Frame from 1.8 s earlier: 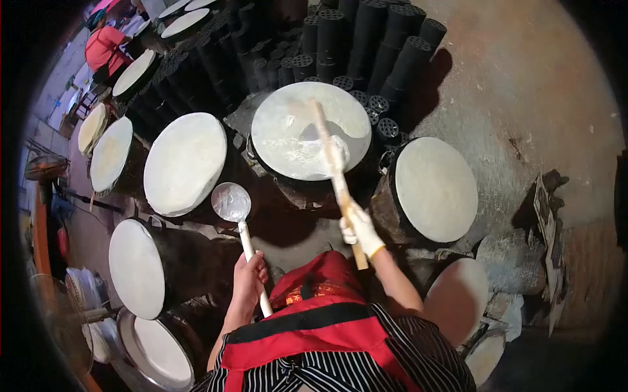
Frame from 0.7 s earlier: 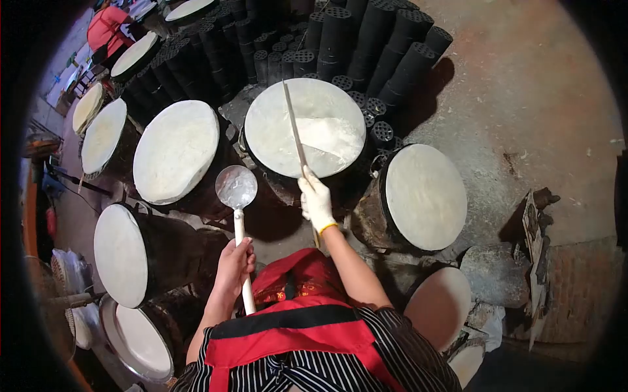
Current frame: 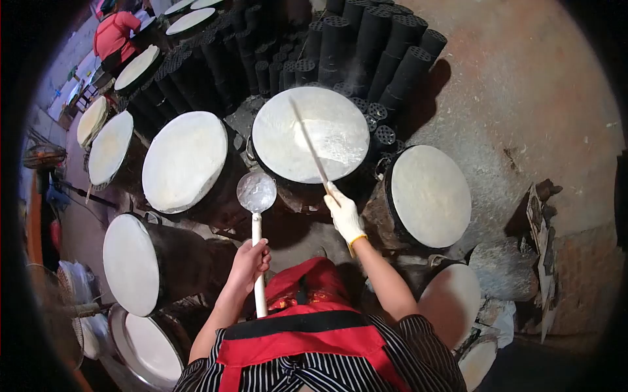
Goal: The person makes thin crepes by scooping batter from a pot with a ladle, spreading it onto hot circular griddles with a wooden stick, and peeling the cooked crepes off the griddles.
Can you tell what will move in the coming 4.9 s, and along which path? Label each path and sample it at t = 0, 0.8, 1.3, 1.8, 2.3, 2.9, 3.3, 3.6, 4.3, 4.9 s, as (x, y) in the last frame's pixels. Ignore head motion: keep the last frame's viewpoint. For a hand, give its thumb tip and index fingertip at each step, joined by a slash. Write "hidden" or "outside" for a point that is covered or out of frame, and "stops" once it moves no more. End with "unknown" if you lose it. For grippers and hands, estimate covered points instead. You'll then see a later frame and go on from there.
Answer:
metal ladle with white handle: (257, 218) (285, 168) (260, 188) (300, 177) (285, 200) (203, 258) (142, 288) (131, 303) (101, 303) (105, 316)
flat wooden spreading stick: (320, 169) (311, 200) (317, 193) (370, 190) (311, 205) (288, 218) (158, 218) (156, 220) (70, 84) (132, 112)
thin round crepe: (185, 162) (185, 162) (185, 162) (185, 162) (185, 162) (185, 162) (185, 162) (183, 161) (95, 132) (114, 149)
left hand: (265, 240)/(263, 247) (297, 177)/(298, 178) (266, 204)/(264, 209) (304, 204)/(295, 200) (295, 217)/(293, 220) (204, 276)/(210, 277) (150, 299)/(153, 296) (137, 311)/(139, 307) (106, 308)/(107, 304) (109, 323)/(108, 316)
right hand: (333, 193)/(335, 184) (317, 225)/(317, 215) (337, 229)/(338, 211) (373, 224)/(374, 213) (324, 248)/(329, 231) (306, 281)/(314, 261) (196, 218)/(191, 209) (176, 197)/(174, 196) (76, 98)/(81, 94) (130, 130)/(132, 137)

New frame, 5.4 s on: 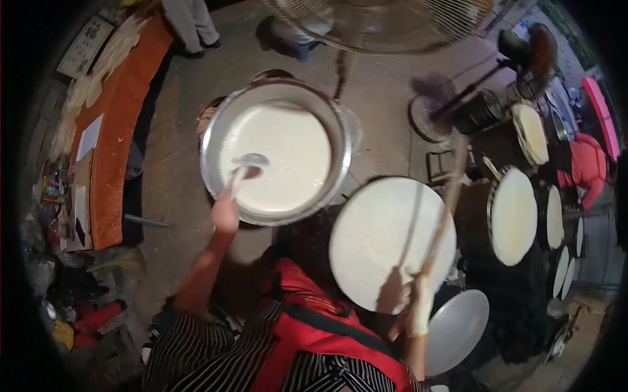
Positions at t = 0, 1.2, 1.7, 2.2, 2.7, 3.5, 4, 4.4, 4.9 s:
metal ladle with white handle: (238, 175) (183, 134) (149, 77) (232, 170) (473, 378) (475, 363) (473, 363) outside hidden
flat wooden spreading stick: (438, 235) (277, 205) (298, 137) (406, 287) (462, 378) (436, 387) (435, 385) (459, 357) (452, 361)
left hand: (236, 197)/(235, 182) (179, 145)/(196, 154) (141, 84)/(150, 101) (226, 170)/(230, 185) (451, 388)/(456, 375) (458, 367)/(463, 361) (454, 369)/(455, 366) outside unknown
right hand: (421, 276)/(410, 278) (314, 286)/(314, 262) (318, 270)/(329, 254) (355, 345)/(370, 336) outside outside (421, 389)/(427, 385) (450, 358)/(454, 355) (442, 364)/(448, 360)

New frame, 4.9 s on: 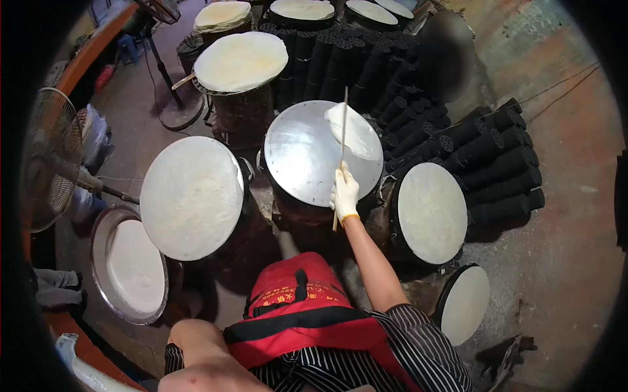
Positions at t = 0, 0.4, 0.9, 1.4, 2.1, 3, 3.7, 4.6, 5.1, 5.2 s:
metal ladle with white handle: hidden (72, 330) outside (415, 364) (258, 256) (190, 269) (195, 277) (259, 260) (294, 250) (296, 246)
flat wooden spreading stick: (342, 159) (363, 171) (348, 173) (351, 167) (346, 170) (262, 160) (315, 216) (358, 200) (372, 173) (351, 183)
right hand: (339, 172)/(342, 163) (358, 187)/(360, 177) (367, 191)/(361, 184) (386, 181)/(375, 180) (386, 184)/(375, 182) (263, 176)/(254, 182) (315, 220)/(310, 217) (368, 223)/(362, 217) (377, 189)/(370, 194) (355, 195)/(352, 195)

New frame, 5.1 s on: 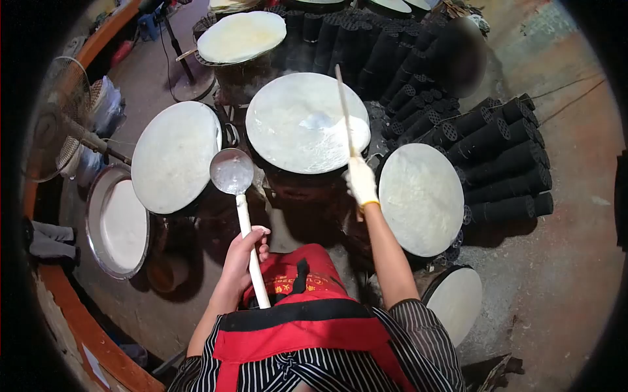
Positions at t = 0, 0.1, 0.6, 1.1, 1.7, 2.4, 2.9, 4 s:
metal ladle with white handle: (241, 203) (242, 199) (239, 191) (245, 194) (281, 150) (186, 180) (180, 177) (136, 215)
flat wooden spreading stick: (350, 142) (327, 151) (327, 160) (335, 154) (295, 176) (299, 174) (375, 71) (352, 58)
left hand: (261, 231)/(265, 232) (260, 228)/(263, 230) (245, 217)/(249, 218) (250, 215)/(246, 221) (286, 158)/(286, 159) (188, 195)/(185, 199) (178, 192)/(186, 190) (141, 229)/(147, 226)
right hand: (353, 159)/(347, 165) (329, 163)/(328, 165) (326, 177)/(329, 167) (334, 174)/(337, 165) (298, 207)/(302, 194) (296, 214)/(308, 200) (373, 97)/(372, 98) (356, 90)/(356, 94)

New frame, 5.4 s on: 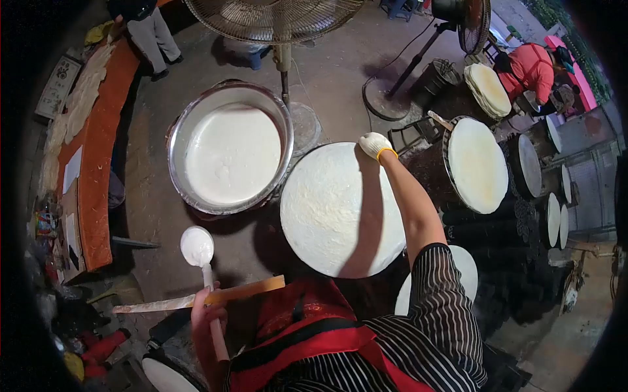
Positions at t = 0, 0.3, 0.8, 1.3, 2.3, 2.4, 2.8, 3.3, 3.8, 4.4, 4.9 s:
metal ladle with white handle: (207, 272) (211, 262) (252, 237) outside outside outside outside outside outside outside (337, 381)
flat wooden spreading stick: (199, 299) (197, 287) (194, 221) outside outside outside hidden outside outside outside (329, 374)
left hand: (203, 287)/(215, 284) (209, 279)/(220, 275) (246, 254)/(245, 259) outside/(349, 389) outside outside outside outside outside outside (326, 388)/(324, 386)
right hand: (362, 139)/(362, 142) (363, 140)/(366, 142) (246, 293)/(261, 254) outside outside outside unknown

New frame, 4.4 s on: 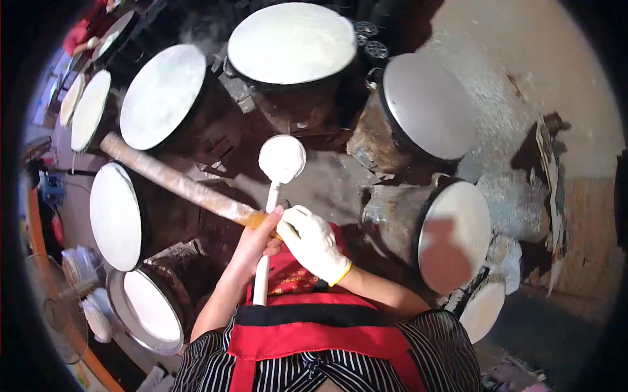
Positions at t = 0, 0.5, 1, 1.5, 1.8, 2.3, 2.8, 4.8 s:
metal ladle with white handle: (274, 191) (240, 179) (253, 175) (253, 175) (273, 164) (476, 114) (476, 117) hidden
flat wooden spreading stick: (208, 199) (209, 203) (222, 198) (214, 196) (300, 159) (484, 114) (466, 160) (443, 113)
left hand: (275, 210)/(277, 218) (243, 197)/(245, 199) (257, 187)/(259, 189) (260, 191)/(261, 194) (275, 184)/(279, 192) (453, 115)/(466, 104) (463, 127)/(461, 119) unknown
right hand: (288, 221)/(290, 218) (356, 174)/(358, 176) (375, 154)/(373, 154) (305, 184)/(293, 175) (312, 208)/(322, 183) (474, 204)/(490, 181) (433, 191)/(442, 190) (435, 134)/(438, 126)

